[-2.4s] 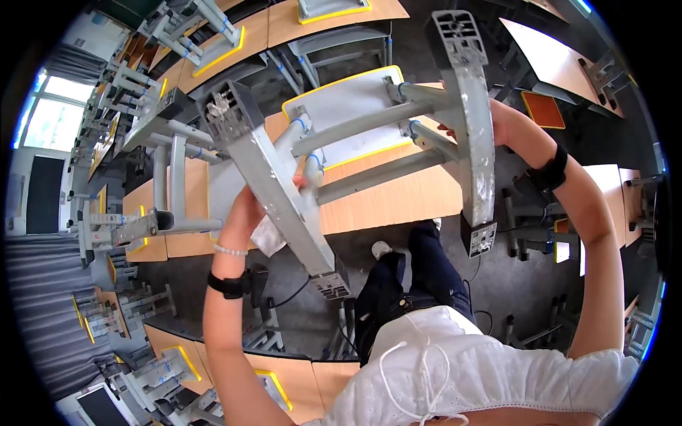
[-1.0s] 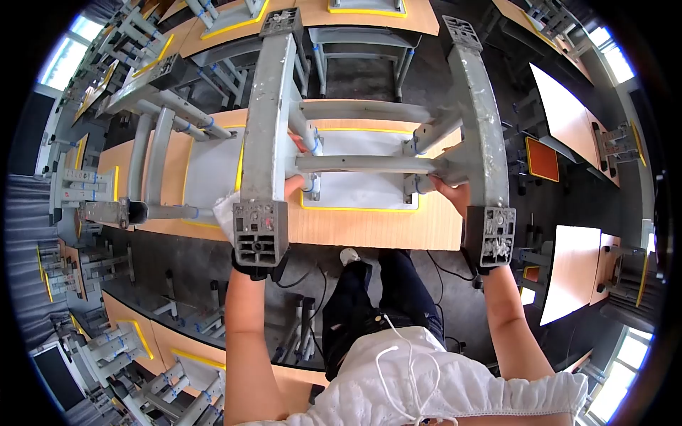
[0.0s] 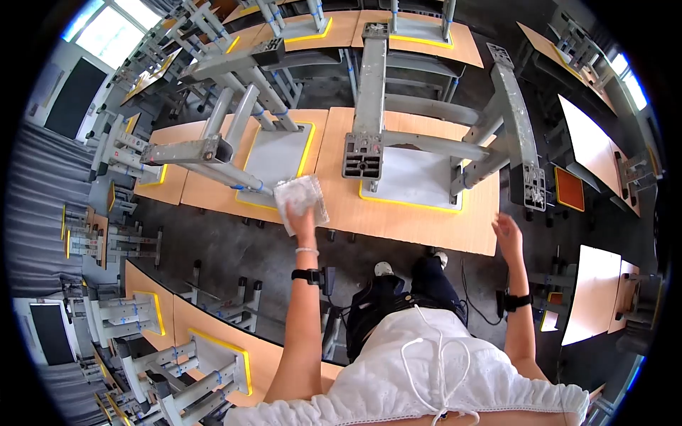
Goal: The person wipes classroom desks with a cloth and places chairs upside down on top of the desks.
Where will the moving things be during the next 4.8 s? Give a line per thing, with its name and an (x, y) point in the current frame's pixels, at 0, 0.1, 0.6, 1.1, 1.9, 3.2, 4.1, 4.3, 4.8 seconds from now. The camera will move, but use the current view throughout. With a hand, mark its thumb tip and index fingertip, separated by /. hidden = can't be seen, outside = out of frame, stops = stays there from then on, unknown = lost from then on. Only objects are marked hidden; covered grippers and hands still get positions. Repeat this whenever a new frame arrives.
white cloth: (302, 202) (301, 204) (293, 222) (442, 231) (486, 237) (440, 230) (319, 205) stops
left hand: (310, 204)/(290, 198) (291, 219)/(275, 220) (310, 213)/(305, 211) (413, 254)/(419, 234) (471, 256)/(481, 240) (387, 237)/(400, 223) (296, 225)/(304, 209) (304, 216)/(315, 200) (257, 212)/(268, 198)
right hand: (494, 226)/(497, 218) (490, 245)/(491, 237) (493, 259)/(491, 254) (433, 243)/(435, 224) (495, 263)/(486, 236) (436, 258)/(429, 229) (333, 232)/(317, 208) (332, 230)/(318, 209) (315, 218)/(315, 204)

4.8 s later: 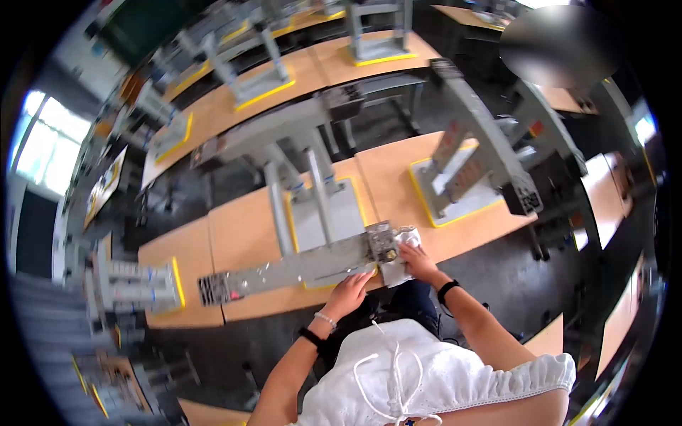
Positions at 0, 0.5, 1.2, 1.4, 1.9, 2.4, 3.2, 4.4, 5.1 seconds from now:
white cloth: (402, 256) (406, 266) (402, 264) (401, 260) (403, 252) (399, 255) (396, 261) (320, 302) (263, 288)
left hand: (363, 290)/(371, 271) (396, 285)/(409, 262) (381, 290)/(393, 272) (376, 298)/(391, 279) (389, 292)/(403, 273) (387, 295)/(397, 275) (394, 284)/(406, 263) (300, 307)/(306, 302) (256, 303)/(257, 292)
right hand: (408, 266)/(400, 254) (404, 279)/(399, 263) (393, 289)/(396, 262) (398, 292)/(398, 263) (407, 270)/(400, 255) (400, 271)/(394, 260) (395, 276)/(391, 269) (309, 314)/(314, 305) (269, 305)/(262, 290)

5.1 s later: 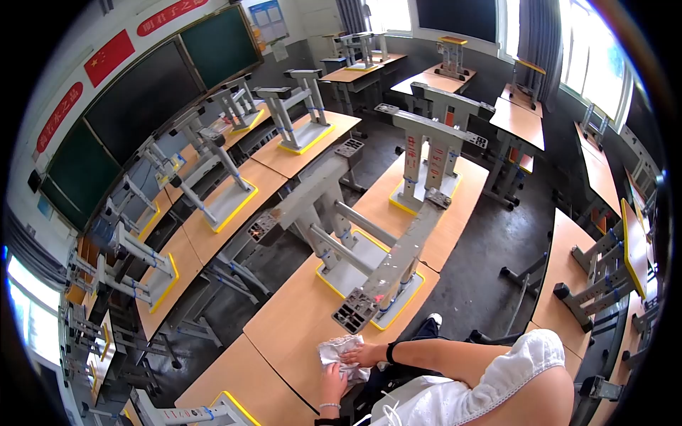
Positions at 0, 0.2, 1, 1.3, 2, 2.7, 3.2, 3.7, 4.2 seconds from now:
white cloth: (343, 357) (327, 345) (327, 315) (311, 297) (308, 372) (322, 387) (353, 346) (315, 396) (355, 353)
left hand: (346, 373)/(340, 363) (334, 362)/(324, 350) (347, 331)/(330, 315) (325, 303)/(314, 288) (324, 388)/(312, 368) (356, 397)/(327, 383) (370, 359)/(361, 341) (342, 411)/(318, 398) (376, 369)/(361, 349)
right hand: (358, 369)/(342, 362) (340, 351)/(328, 348) (361, 348)/(350, 341) (380, 349)/(372, 344) (337, 368)/(325, 361) (344, 389)/(328, 384) (367, 360)/(360, 341) (326, 409)/(317, 400) (374, 367)/(361, 351)

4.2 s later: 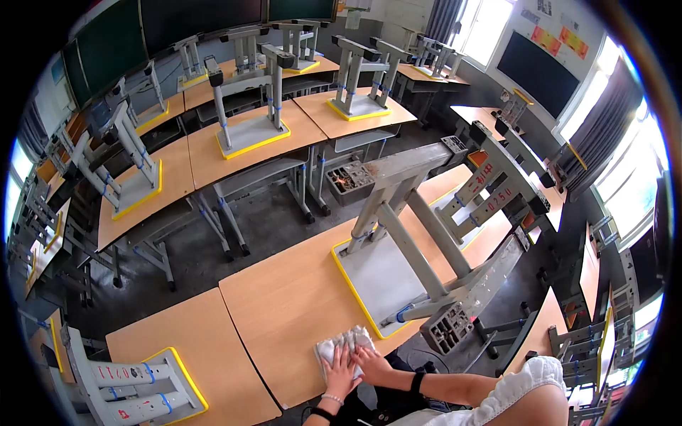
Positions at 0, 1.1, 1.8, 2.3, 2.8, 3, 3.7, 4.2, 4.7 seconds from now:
white cloth: (345, 354) (325, 313) (395, 319) (448, 319) (451, 267) (467, 258) (467, 258) (450, 269) (415, 249)
left hand: (361, 378)/(355, 353) (333, 337)/(331, 314) (358, 379)/(360, 361) (401, 330)/(390, 325) (423, 316)/(413, 314) (426, 318)/(416, 315) (387, 378)/(368, 382) (445, 320)/(434, 308) (416, 291)/(405, 273)
right hand: (361, 375)/(353, 354) (335, 335)/(333, 316) (372, 371)/(366, 361) (464, 324)/(461, 320) (456, 294)/(453, 273) (469, 285)/(465, 250) (425, 330)/(401, 308) (439, 297)/(432, 271) (389, 272)/(378, 245)

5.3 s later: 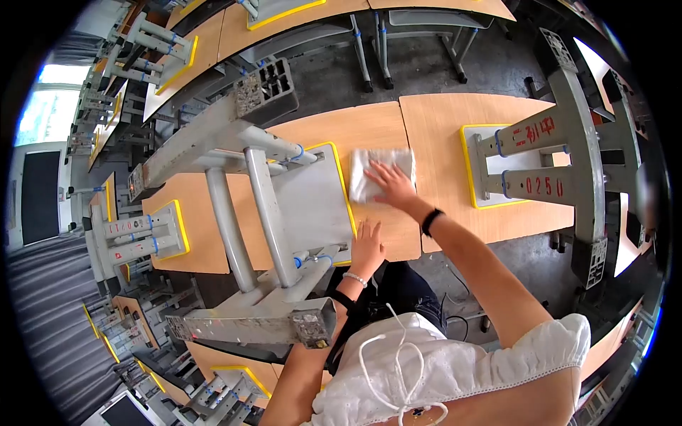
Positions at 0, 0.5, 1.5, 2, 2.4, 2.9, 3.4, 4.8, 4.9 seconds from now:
white cloth: (383, 176) (395, 175) (442, 217) (449, 259) (466, 287) (477, 267) (432, 188) stops
left hand: (379, 245)/(378, 223) (375, 256)/(374, 247) (265, 288)/(256, 276) (264, 269)/(255, 249) (273, 272)/(268, 252) (253, 278)/(246, 262) (253, 280)/(246, 266) (244, 265)/(251, 257) (249, 268)/(255, 260)
right hand: (374, 200)/(367, 171) (386, 206)/(382, 173) (419, 238)/(438, 213) (436, 277)/(447, 266) (459, 308)/(467, 302) (471, 283)/(477, 275) (345, 255)/(351, 235) (276, 261)/(293, 247) (274, 265)/(295, 250)

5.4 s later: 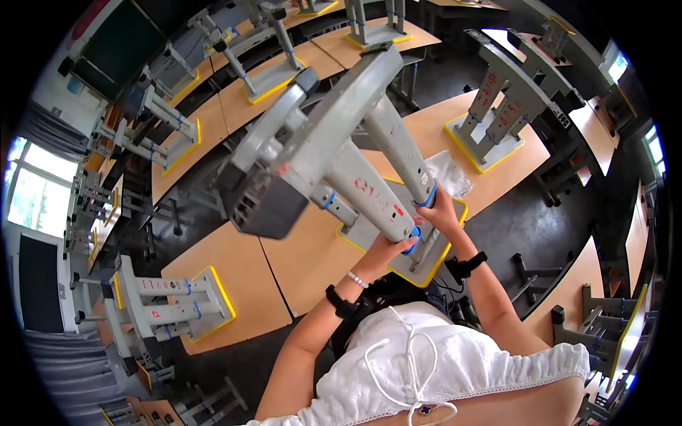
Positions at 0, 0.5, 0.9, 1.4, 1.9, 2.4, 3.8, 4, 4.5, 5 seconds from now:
gray stool with yellow-edged seat: (357, 192) (376, 194) (357, 199) (353, 203) (352, 189) (338, 217) (341, 202) (345, 198) stops
white cloth: (448, 176) (448, 176) (448, 176) (448, 176) (448, 176) (448, 176) (448, 176) (448, 176) (443, 176) (444, 206)
left hand: (414, 242)/(417, 224) (445, 245)/(442, 230) (436, 239)/(429, 226) (423, 209)/(420, 200) (420, 185)/(412, 182) (410, 193)/(412, 194) (311, 247)/(306, 245) (314, 246)/(307, 245) (324, 291)/(300, 290) (285, 319)/(266, 309)
right hand: (415, 207)/(422, 186) (436, 207)/(439, 183) (416, 208)/(415, 186) (403, 190)/(396, 182) (400, 149)/(392, 148) (382, 192)/(370, 178) (402, 204)/(396, 181) (411, 201)/(400, 170) (440, 199)/(435, 176) (437, 220)/(434, 212)

